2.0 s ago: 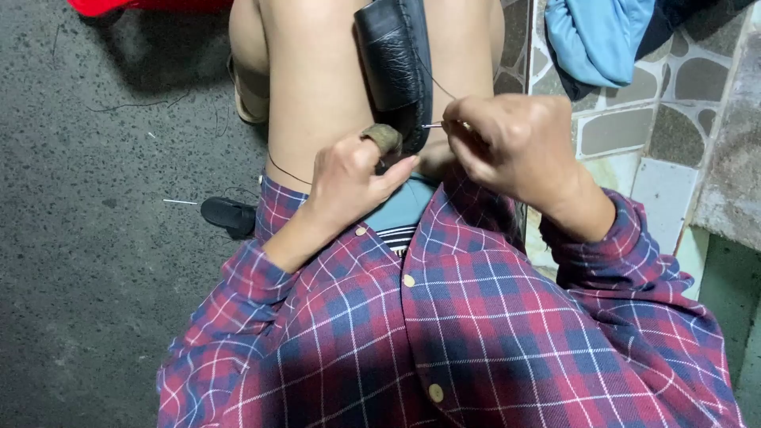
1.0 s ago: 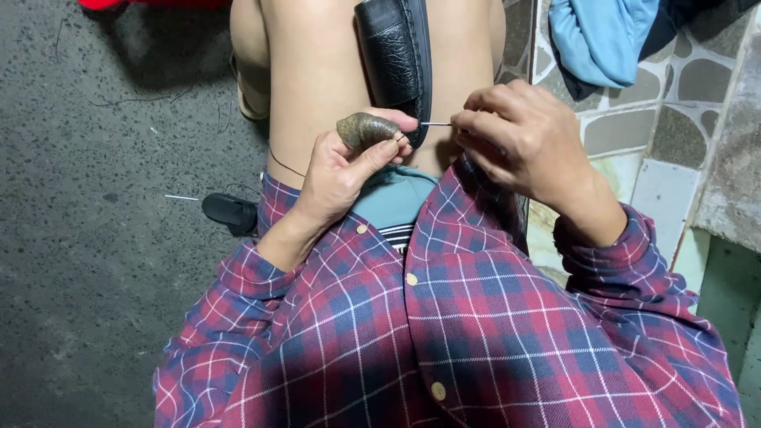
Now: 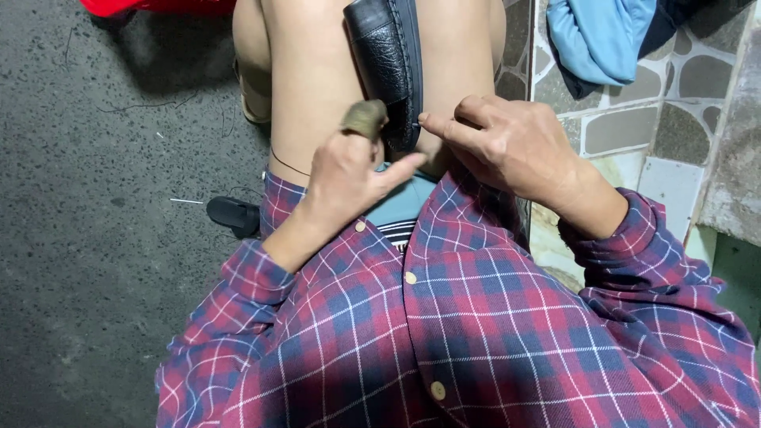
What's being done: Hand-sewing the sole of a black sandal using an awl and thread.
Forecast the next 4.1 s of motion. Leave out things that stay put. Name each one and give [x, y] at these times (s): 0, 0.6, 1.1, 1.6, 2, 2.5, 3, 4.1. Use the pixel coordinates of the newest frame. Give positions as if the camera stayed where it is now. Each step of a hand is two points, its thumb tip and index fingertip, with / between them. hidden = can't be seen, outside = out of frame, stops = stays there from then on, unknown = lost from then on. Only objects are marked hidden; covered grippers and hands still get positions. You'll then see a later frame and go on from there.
black slide sandal: [390, 57] [394, 56] [390, 48] [374, 10] [364, 30] [366, 25] [362, 19] [355, 16]
wooden-handled awl: [444, 126] [460, 131] [567, 135] [409, 107] [407, 104] [401, 110] [394, 120] hidden
black sewing thread: [289, 165] [292, 170] [294, 167] [307, 149] [320, 132] [309, 128] hidden hidden
left hand: [421, 160]/[386, 121] [422, 145]/[394, 125] [435, 148]/[376, 163] [378, 143]/[349, 120] [300, 149]/[307, 158] [297, 126]/[256, 89] [365, 138]/[346, 146] [353, 133]/[342, 150]
right hand: [453, 135]/[431, 127] [488, 127]/[423, 115] [546, 164]/[532, 98] [390, 122]/[387, 66] [378, 122]/[386, 71] [373, 129]/[382, 78] [382, 144]/[369, 91] [381, 143]/[356, 112]

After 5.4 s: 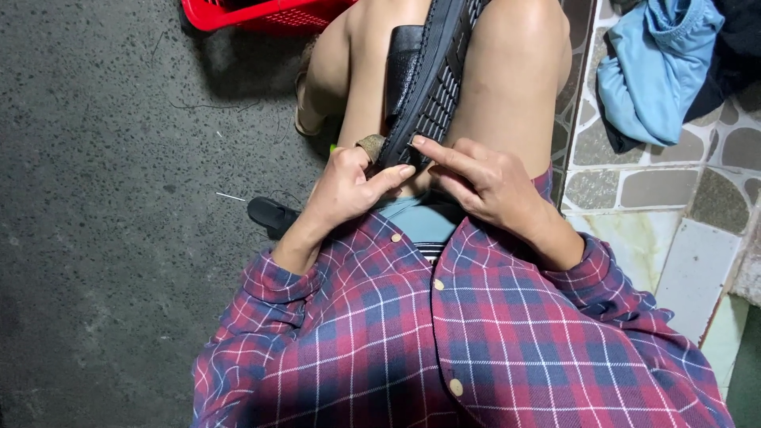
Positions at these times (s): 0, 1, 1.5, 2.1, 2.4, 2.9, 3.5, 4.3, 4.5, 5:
black slide sandal: [430, 69] [426, 61] [417, 56] [419, 57] [416, 64] [419, 57] [415, 62] [432, 67] stops
black sewing thread: hidden hidden hidden hidden hidden hidden hidden [370, 167] [378, 155] [375, 148]
left hand: [410, 169]/[396, 180] [403, 164]/[383, 182] [402, 164]/[386, 183] [402, 161]/[384, 174] [406, 172]/[392, 189] [401, 169]/[383, 182] [412, 184]/[399, 150] [362, 174]/[369, 170] [376, 158]/[384, 155] [382, 142]/[363, 148]
right hand: [439, 174]/[420, 143] [430, 161]/[408, 147] [419, 158]/[403, 142] [420, 155]/[407, 140] [423, 161]/[406, 146] [421, 162]/[408, 144] [411, 161]/[405, 143] [414, 157]/[408, 143] stops

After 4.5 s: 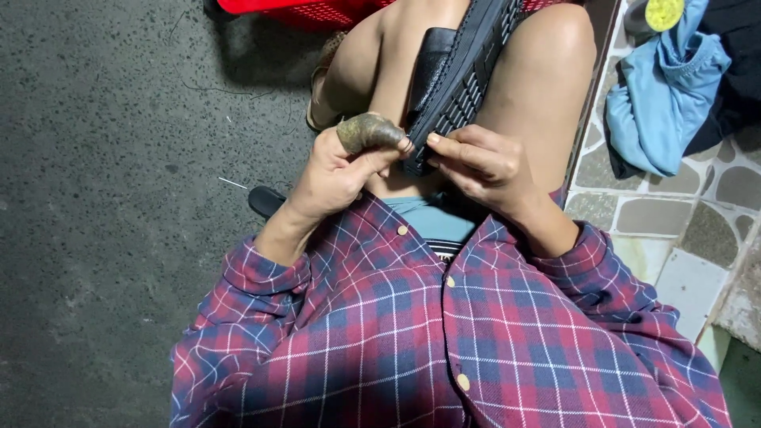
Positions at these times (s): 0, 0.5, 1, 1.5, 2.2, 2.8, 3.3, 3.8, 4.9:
black slide sandal: [459, 69] [459, 71] [460, 71] [462, 71] [461, 72] [459, 73] [456, 72] [459, 90] [470, 77]
left hand: [400, 150]/[407, 148] [404, 137]/[384, 141] [389, 139]/[384, 137] [393, 136]/[376, 143] [390, 145]/[391, 130] [375, 157]/[391, 157] [373, 163]/[381, 165] [374, 166]/[386, 167] [450, 178]/[443, 124]
right hand: [433, 155]/[428, 142] [436, 158]/[428, 142] [435, 158]/[428, 143] [434, 159]/[427, 143] [432, 159]/[428, 144] [446, 162]/[430, 146] [433, 162]/[417, 135] [444, 173]/[432, 157] [494, 186]/[449, 154]

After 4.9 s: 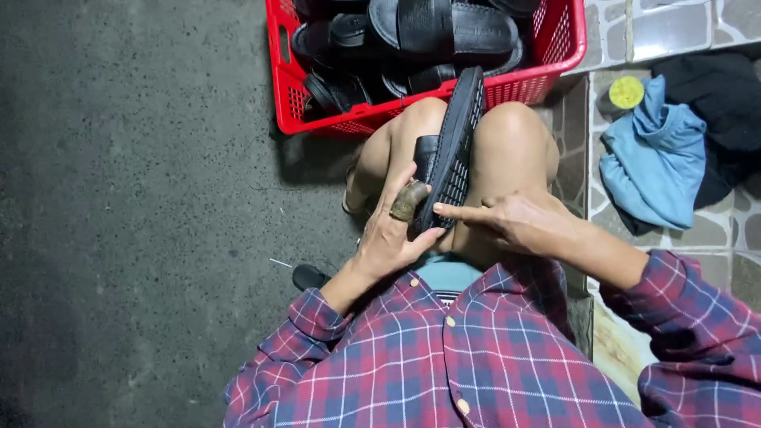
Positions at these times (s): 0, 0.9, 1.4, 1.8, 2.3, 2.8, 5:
right hand: [490, 235]/[446, 211] [464, 224]/[451, 188] [472, 213]/[458, 188] [471, 212]/[458, 187] [466, 211]/[454, 191] [462, 210]/[451, 193] [459, 211]/[449, 195]

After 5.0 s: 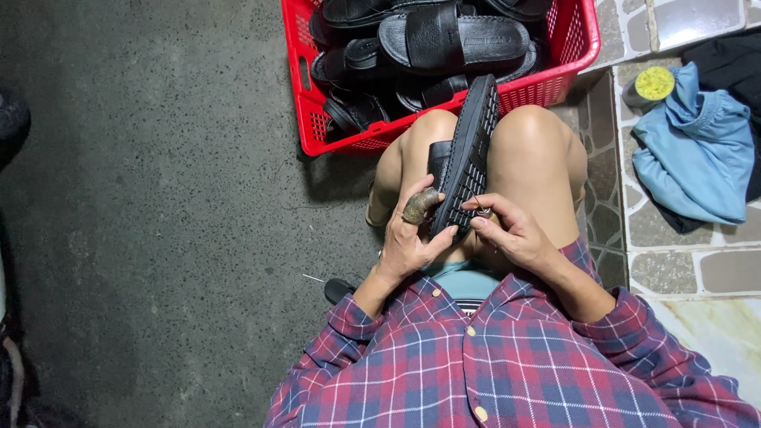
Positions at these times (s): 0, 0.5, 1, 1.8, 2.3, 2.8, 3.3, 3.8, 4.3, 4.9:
wooden-handled awl: [484, 213] [484, 213] [485, 213] [485, 213] [485, 212] [485, 213] [498, 212] [502, 248] [489, 233] [484, 233]
left hand: [457, 228]/[442, 196] [457, 229]/[442, 197] [457, 229]/[442, 196] [458, 230]/[443, 196] [458, 230]/[443, 196] [458, 230]/[443, 196] [454, 226]/[435, 186] [456, 227]/[441, 195] [454, 226]/[439, 194] [442, 223]/[428, 188]
right hand: [476, 217]/[466, 202] [475, 218]/[465, 203] [476, 219]/[466, 204] [479, 223]/[468, 209] [478, 222]/[468, 207] [477, 219]/[467, 205] [486, 222]/[479, 205] [489, 256]/[484, 233] [477, 239]/[474, 218] [476, 243]/[477, 223]

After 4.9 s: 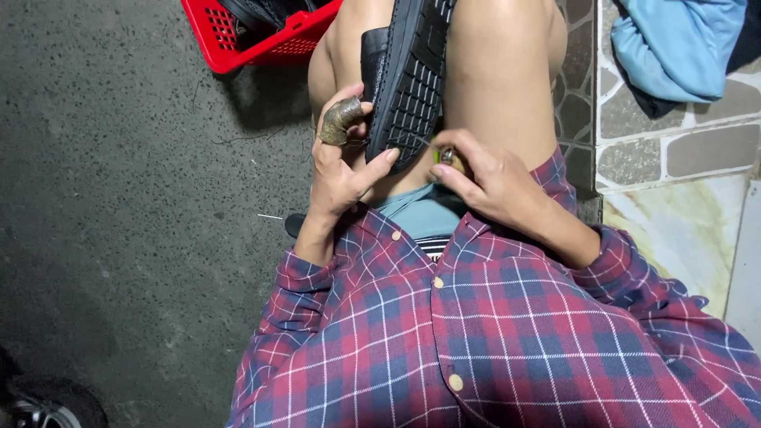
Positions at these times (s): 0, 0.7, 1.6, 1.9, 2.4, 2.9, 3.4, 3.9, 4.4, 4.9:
wooden-handled awl: [446, 156] hidden [445, 137] [437, 141] [422, 132] [427, 154] hidden hidden hidden hidden
black sewing thread: hidden [504, 101] [364, 146] [358, 141] [508, 126] [473, 122] [411, 180] [411, 180] [411, 180] hidden
left hand: [393, 151]/[369, 107] [376, 144]/[353, 101] [341, 148]/[328, 179] [260, 121]/[264, 152] [411, 175]/[360, 126] [397, 164]/[374, 151] [393, 155]/[382, 151] [393, 160]/[384, 155] [399, 162]/[381, 165] [405, 160]/[371, 180]
right hand: [437, 170]/[437, 144] [612, 116]/[617, 115] [417, 159]/[418, 132] [408, 159]/[415, 127] [398, 158]/[407, 121] [410, 170]/[405, 155] [422, 161]/[401, 130] [420, 162]/[395, 139] stops

